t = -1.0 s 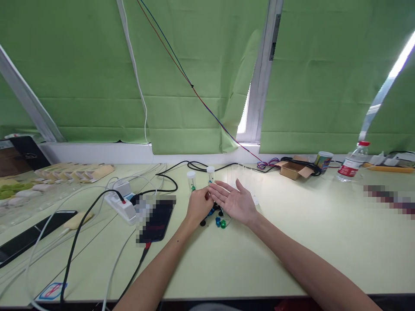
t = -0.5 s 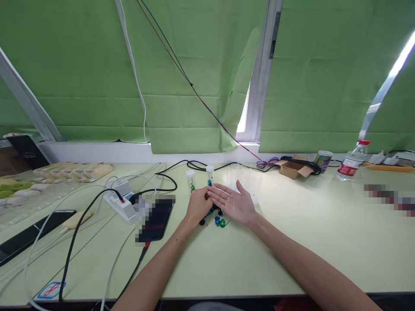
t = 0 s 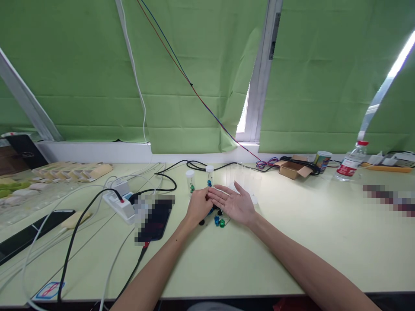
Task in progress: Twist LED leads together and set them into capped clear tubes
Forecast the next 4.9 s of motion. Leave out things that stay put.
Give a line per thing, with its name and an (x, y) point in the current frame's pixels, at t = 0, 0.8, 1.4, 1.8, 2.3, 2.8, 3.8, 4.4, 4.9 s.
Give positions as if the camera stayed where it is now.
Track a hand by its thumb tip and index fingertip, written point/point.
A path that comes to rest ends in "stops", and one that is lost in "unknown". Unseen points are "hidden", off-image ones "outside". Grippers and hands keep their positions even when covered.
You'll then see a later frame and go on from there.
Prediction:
blue LED piece with wire leads: hidden hidden (227, 208) (227, 208) (227, 208) (227, 208) (225, 204) (223, 201) (222, 200)
left hand: (208, 198)/(212, 201) (214, 190)/(211, 201) (218, 193)/(214, 204) (220, 201)/(221, 205) (218, 201)/(219, 206) (219, 201)/(220, 206) (222, 200)/(221, 207) (221, 200)/(223, 204) (222, 204)/(224, 204)
right hand: (233, 182)/(216, 187) (222, 193)/(221, 202) (227, 193)/(224, 196) (227, 198)/(223, 197) (227, 198)/(223, 199) (228, 199)/(223, 199) (227, 208)/(222, 201) (226, 201)/(221, 196) (225, 200)/(221, 197)

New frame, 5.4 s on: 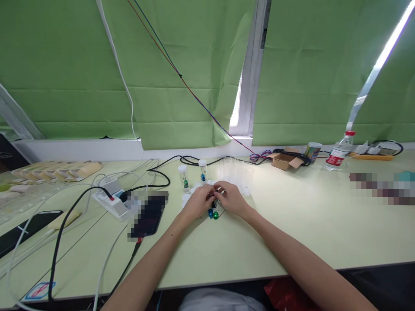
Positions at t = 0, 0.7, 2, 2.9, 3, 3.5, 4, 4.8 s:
blue LED piece with wire leads: (215, 194) (215, 194) (214, 195) (214, 192) (214, 191) (210, 189) (206, 184) (206, 184)
left hand: (214, 195)/(216, 197) (216, 194)/(217, 196) (216, 197)/(215, 194) (214, 196)/(216, 190) (214, 195)/(215, 188) (211, 192)/(213, 190) (208, 187)/(208, 182) (208, 187)/(208, 182)
right hand: (217, 193)/(212, 191) (220, 189)/(213, 191) (218, 191)/(212, 192) (219, 190)/(214, 189) (220, 189)/(214, 188) (219, 195)/(214, 195) (215, 202)/(213, 204) (219, 197)/(214, 197)

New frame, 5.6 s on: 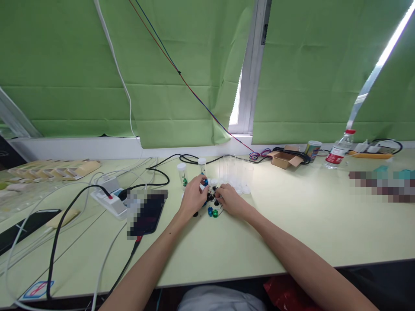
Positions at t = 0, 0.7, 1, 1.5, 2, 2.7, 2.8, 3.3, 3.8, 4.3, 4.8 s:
blue LED piece with wire leads: (205, 182) (205, 182) (205, 182) (205, 183) (205, 182) (205, 181) (206, 182) (208, 184) (210, 183) (211, 185) (212, 187)
right hand: (221, 198)/(217, 200) (218, 190)/(219, 194) (219, 190)/(220, 194) (218, 193)/(218, 198) (219, 195)/(218, 203) (222, 183)/(221, 189) (222, 182)/(221, 188) (219, 187)/(218, 190) (217, 189)/(216, 192) (219, 187)/(217, 189) (224, 179)/(223, 175)

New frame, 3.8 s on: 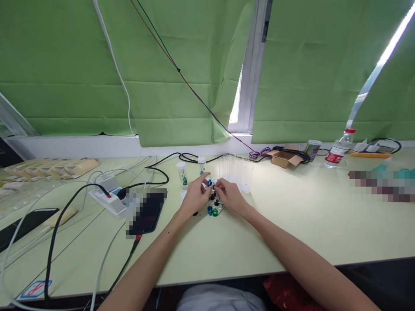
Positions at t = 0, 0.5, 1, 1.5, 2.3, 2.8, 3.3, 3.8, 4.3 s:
blue LED piece with wire leads: (209, 182) (211, 184) (212, 186) (214, 188) (215, 188) stops
left hand: (212, 186)/(212, 175) (213, 187)/(214, 178) (213, 189)/(214, 185) (215, 192)/(218, 188) (215, 192)/(218, 188) (217, 193)/(219, 187) (218, 193)/(221, 187) stops
right hand: (217, 188)/(216, 191) (219, 186)/(217, 188) (223, 178)/(223, 174) (223, 178)/(223, 173) stops

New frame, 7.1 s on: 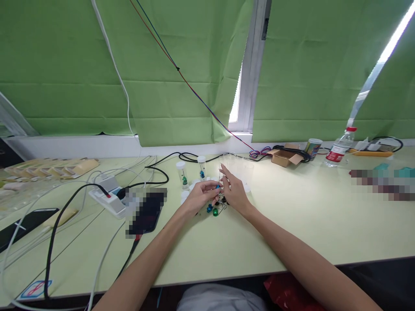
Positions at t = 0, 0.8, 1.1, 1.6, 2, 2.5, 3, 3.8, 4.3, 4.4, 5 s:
blue LED piece with wire leads: (219, 186) (204, 178) (204, 179) (205, 180) (203, 179) (199, 177) (206, 182) (213, 185) (213, 188) stops
left hand: (222, 190)/(223, 187) (209, 179)/(207, 179) (210, 180)/(208, 180) (211, 182)/(210, 181) (208, 179)/(206, 179) (204, 178)/(203, 177) (212, 184)/(211, 184) (218, 186)/(219, 187) (217, 184)/(218, 188) (217, 183)/(219, 188) (215, 183)/(215, 188)
right hand: (225, 178)/(221, 164) (202, 212)/(201, 211) (201, 216)/(199, 214) (201, 214)/(199, 216) (202, 209)/(200, 212) (211, 193)/(210, 197) (220, 181)/(219, 186) stops

